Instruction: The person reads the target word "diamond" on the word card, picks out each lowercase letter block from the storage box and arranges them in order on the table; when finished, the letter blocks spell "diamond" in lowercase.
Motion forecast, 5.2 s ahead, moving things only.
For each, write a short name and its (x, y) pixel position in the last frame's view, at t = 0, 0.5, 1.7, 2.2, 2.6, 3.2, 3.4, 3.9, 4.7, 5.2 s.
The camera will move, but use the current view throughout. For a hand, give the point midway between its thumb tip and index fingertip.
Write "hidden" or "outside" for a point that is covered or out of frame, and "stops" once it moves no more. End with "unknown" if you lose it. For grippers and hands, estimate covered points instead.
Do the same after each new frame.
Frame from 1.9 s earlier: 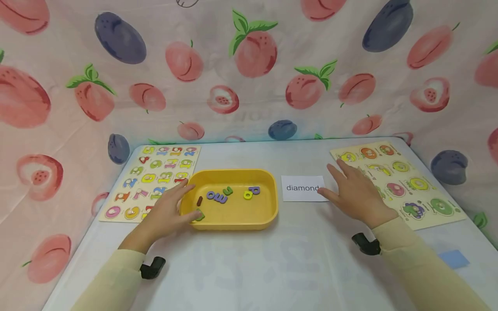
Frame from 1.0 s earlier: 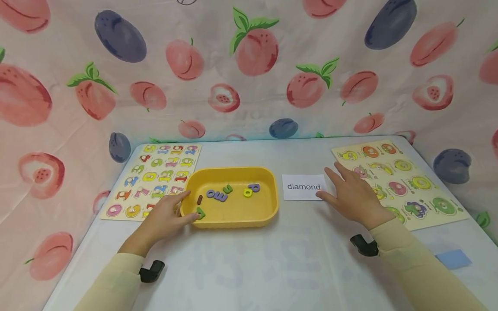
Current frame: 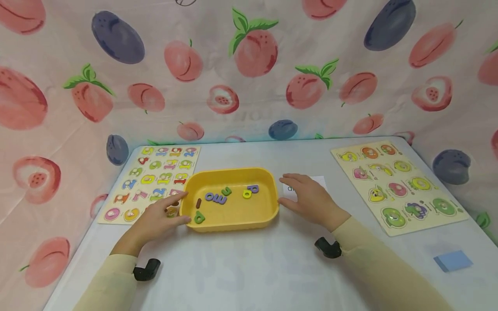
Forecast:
green letter d block: (199, 218) (199, 218) (199, 218) (199, 217) (198, 217) (209, 213) (213, 210) (218, 206) (256, 196) (280, 194)
right hand: (280, 190) (241, 200) (202, 211) (198, 214) (198, 215) (209, 212) (212, 209) (218, 203) (258, 195) (281, 194)

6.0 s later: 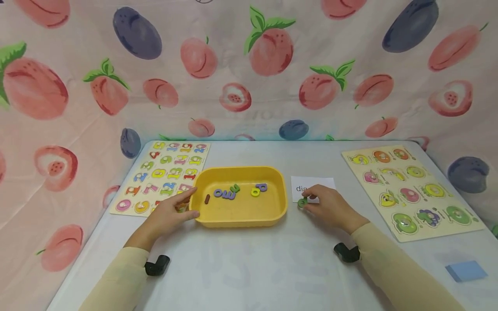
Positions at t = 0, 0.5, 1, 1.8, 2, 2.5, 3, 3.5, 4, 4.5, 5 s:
right hand: (304, 201) (301, 201) (299, 201) (299, 202) (299, 201) (299, 202) (300, 197) (297, 176) (267, 183) (240, 193) (222, 198)

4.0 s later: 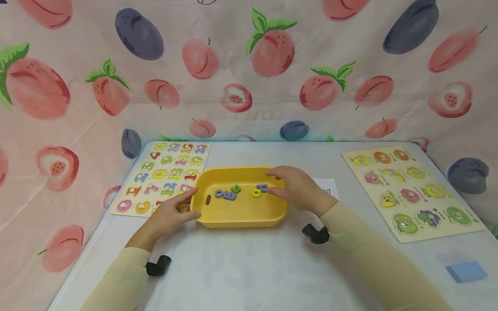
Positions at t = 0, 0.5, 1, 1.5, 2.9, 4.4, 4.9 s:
dark red letter i block: (208, 200) (208, 200) (208, 200) (208, 200) (209, 201) (214, 209) (215, 208)
right hand: (268, 183) (241, 194) (223, 198) (218, 200) (210, 205) stops

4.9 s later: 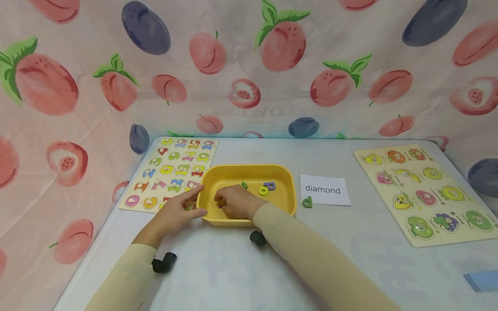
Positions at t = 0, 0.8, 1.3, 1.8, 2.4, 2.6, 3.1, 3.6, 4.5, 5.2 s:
dark red letter i block: (221, 206) (222, 200) (234, 192) (255, 187) (296, 187) (308, 189) (317, 193) (316, 196) (315, 199) (314, 201)
right hand: (219, 204) (220, 202) (231, 196) (252, 191) (293, 190) (306, 190) (315, 194) (314, 197) (312, 201) (312, 201)

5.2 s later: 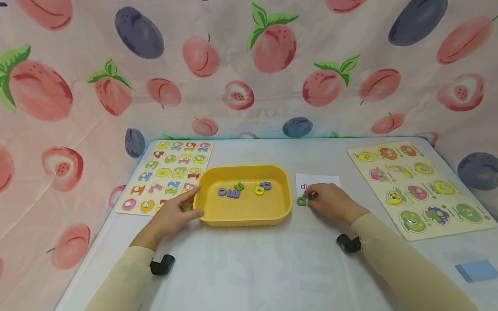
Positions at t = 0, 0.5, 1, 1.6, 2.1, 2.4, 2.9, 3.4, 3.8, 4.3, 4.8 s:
right hand: (307, 199) (307, 200) (307, 200) (307, 200) (298, 192) (273, 194) (244, 197) (232, 199) (234, 199) stops

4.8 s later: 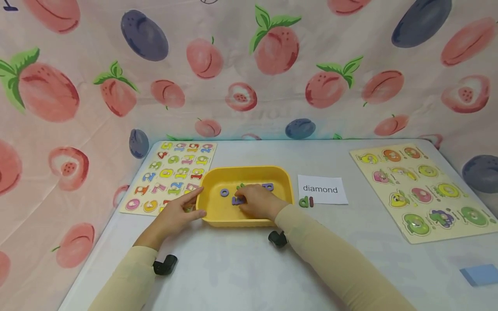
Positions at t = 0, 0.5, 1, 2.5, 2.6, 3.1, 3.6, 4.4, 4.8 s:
yellow letter a block: hidden hidden hidden (258, 198) (258, 198) (257, 200) (253, 192) (308, 179) (321, 189)
right hand: (239, 200) (238, 199) (248, 193) (259, 197) (259, 198) (259, 199) (256, 194) (310, 181) (323, 190)

